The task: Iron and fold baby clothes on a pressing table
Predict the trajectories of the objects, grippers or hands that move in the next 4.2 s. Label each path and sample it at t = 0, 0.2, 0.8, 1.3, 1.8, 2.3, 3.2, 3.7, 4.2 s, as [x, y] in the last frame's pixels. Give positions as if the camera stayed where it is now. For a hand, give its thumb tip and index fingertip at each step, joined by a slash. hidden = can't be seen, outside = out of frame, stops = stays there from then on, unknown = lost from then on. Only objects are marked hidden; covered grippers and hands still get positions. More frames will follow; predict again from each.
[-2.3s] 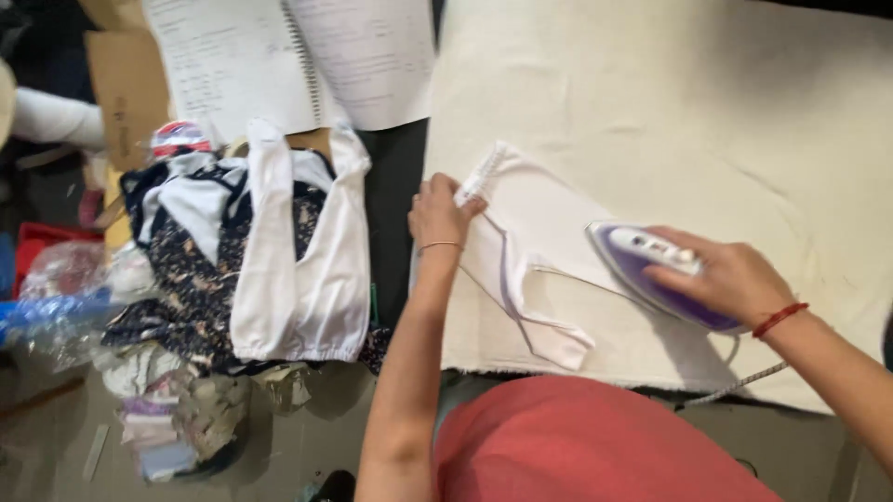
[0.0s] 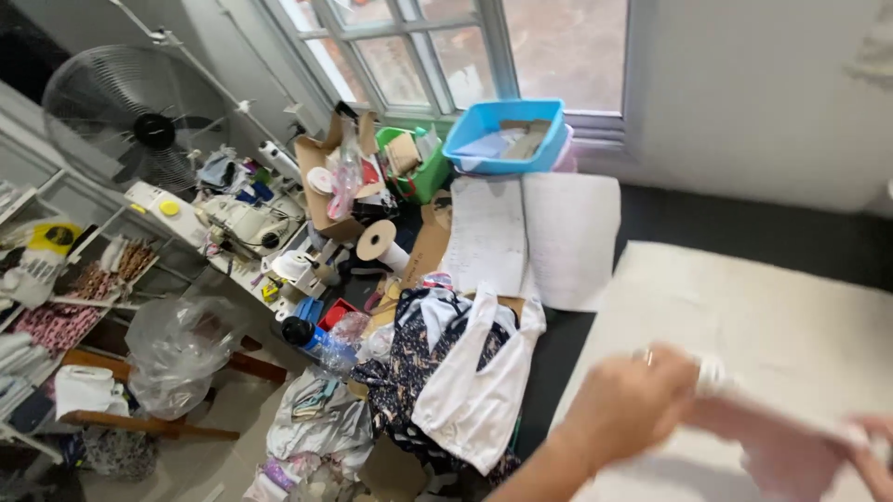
white baby pants: [774, 430] [819, 384] [714, 462] [700, 462] [706, 461] [750, 460] outside hidden hidden
left hand: [685, 392]/[678, 373] [714, 365]/[732, 362] outside [596, 478]/[590, 478] [630, 487]/[632, 488] [745, 450]/[730, 430] [651, 438]/[652, 438] [481, 413]/[454, 395] [431, 399]/[410, 384]
right hand: [849, 440]/[848, 428] outside/[891, 398] [778, 479]/[779, 458] [781, 421]/[790, 412] [678, 486]/[662, 449] outside outside unknown

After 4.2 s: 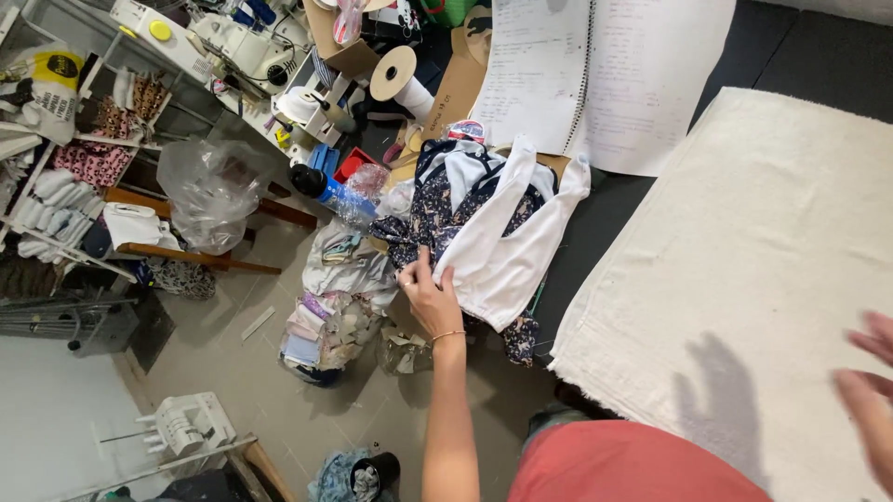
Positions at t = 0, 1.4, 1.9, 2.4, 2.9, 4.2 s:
white baby pants: [505, 248] [781, 307] [726, 312] [733, 295] [857, 247] [736, 352]
left hand: [451, 270]/[429, 252] [658, 266]/[647, 239] [636, 333]/[621, 330] [648, 274]/[632, 283] [724, 216]/[692, 217] [693, 302]/[681, 303]
right hand: [848, 374]/[857, 333] outside outside/[883, 402] [820, 408]/[832, 399] outside [813, 472]/[821, 474]

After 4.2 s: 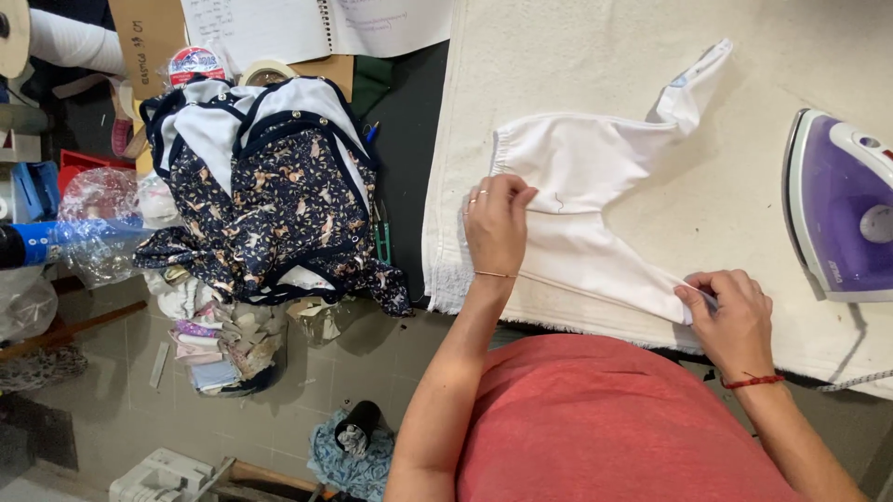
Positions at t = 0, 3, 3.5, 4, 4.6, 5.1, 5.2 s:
white baby pants: [593, 212] [598, 166] [598, 166] [602, 169] [600, 188] stops
left hand: [533, 188]/[522, 193] [612, 273]/[633, 225] [607, 265]/[627, 228] [583, 251]/[574, 195] [482, 212]/[473, 216] [590, 239]/[597, 239] [625, 262]/[629, 262]

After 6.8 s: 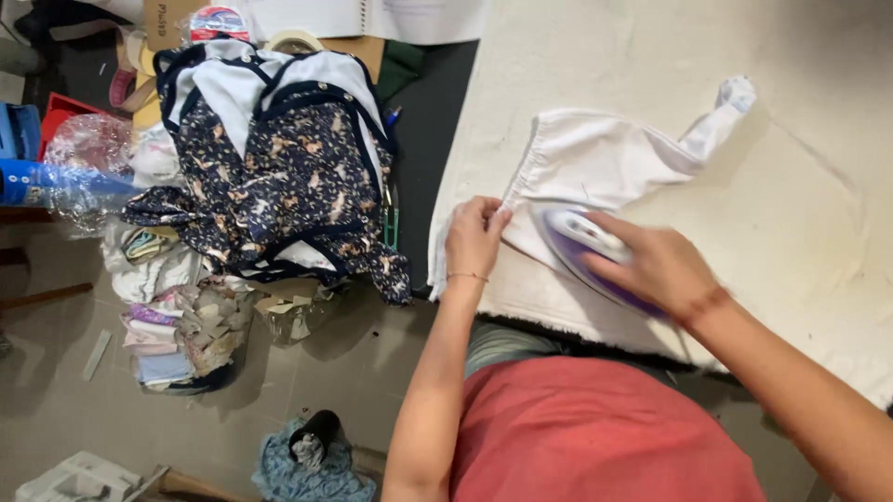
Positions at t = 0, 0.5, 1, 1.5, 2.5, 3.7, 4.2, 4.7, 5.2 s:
purple and white steam iron: [603, 261] [625, 272] [585, 242] [597, 280] outside outside [817, 279] [634, 228] [592, 201]
white baby pants: [603, 181] [589, 195] [600, 172] [601, 183] [664, 327] [569, 232] [583, 232] [562, 237] [562, 243]
left hand: [507, 216]/[498, 209] [507, 215]/[500, 215] [503, 206]/[492, 223] [500, 205]/[492, 224] [630, 354]/[630, 340] [637, 226]/[639, 221] [579, 184]/[571, 167] [527, 163]/[513, 156] [522, 164]/[512, 159]
right hand: [594, 265]/[590, 217] [638, 283]/[641, 238] [589, 264]/[587, 213] [581, 277]/[585, 228] [703, 284]/[680, 271] [727, 302]/[727, 299] [797, 290]/[820, 243] [637, 234]/[643, 192] [592, 199]/[597, 163]

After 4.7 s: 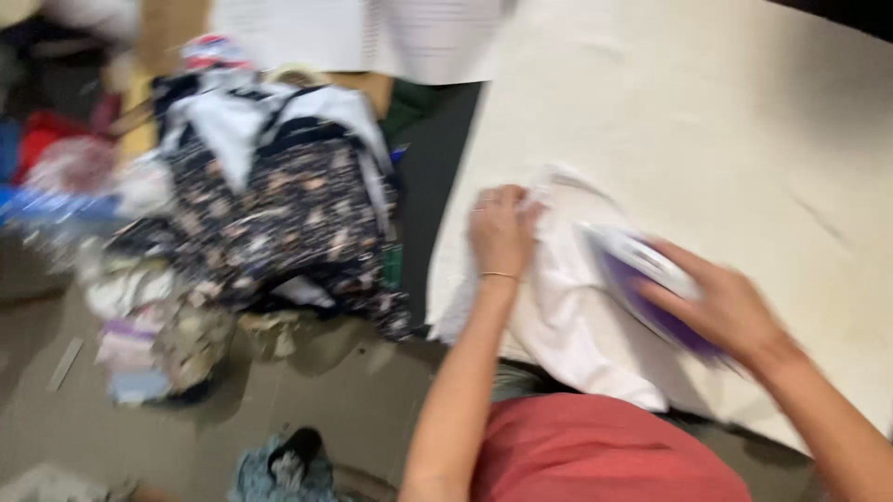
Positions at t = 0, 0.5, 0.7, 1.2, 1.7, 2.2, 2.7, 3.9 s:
purple and white steam iron: [653, 289] [612, 258] [641, 280] [621, 268] [598, 254] [587, 273] [554, 294] [544, 297]
white baby pants: [572, 279] [568, 286] [571, 282] [549, 295] [554, 291] [545, 303] [553, 305] [544, 327]
left hand: [543, 205]/[529, 196] [537, 205]/[527, 199] [524, 257]/[494, 254] [481, 296]/[478, 309] [543, 346]/[534, 349] [541, 357]/[534, 362] [544, 362]/[539, 371] [443, 298]/[444, 300]
right hand: [652, 290]/[659, 244] [609, 251]/[614, 213] [635, 273]/[638, 228] [630, 289]/[595, 246] [614, 275]/[575, 237] [594, 291]/[559, 258] [559, 318]/[521, 294] [552, 324]/[513, 292]

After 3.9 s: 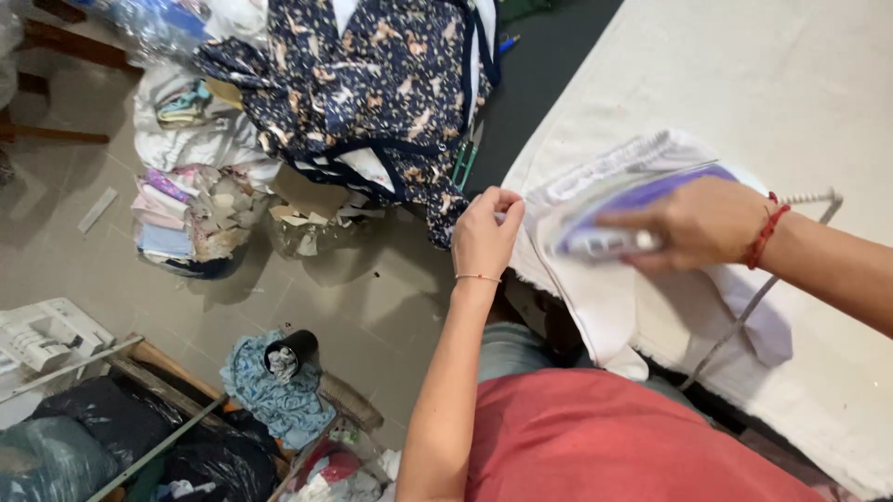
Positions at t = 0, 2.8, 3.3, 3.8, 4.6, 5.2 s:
purple and white steam iron: [645, 216] hidden hidden hidden outside outside
white baby pants: [621, 258] hidden hidden outside [715, 221] [686, 219]

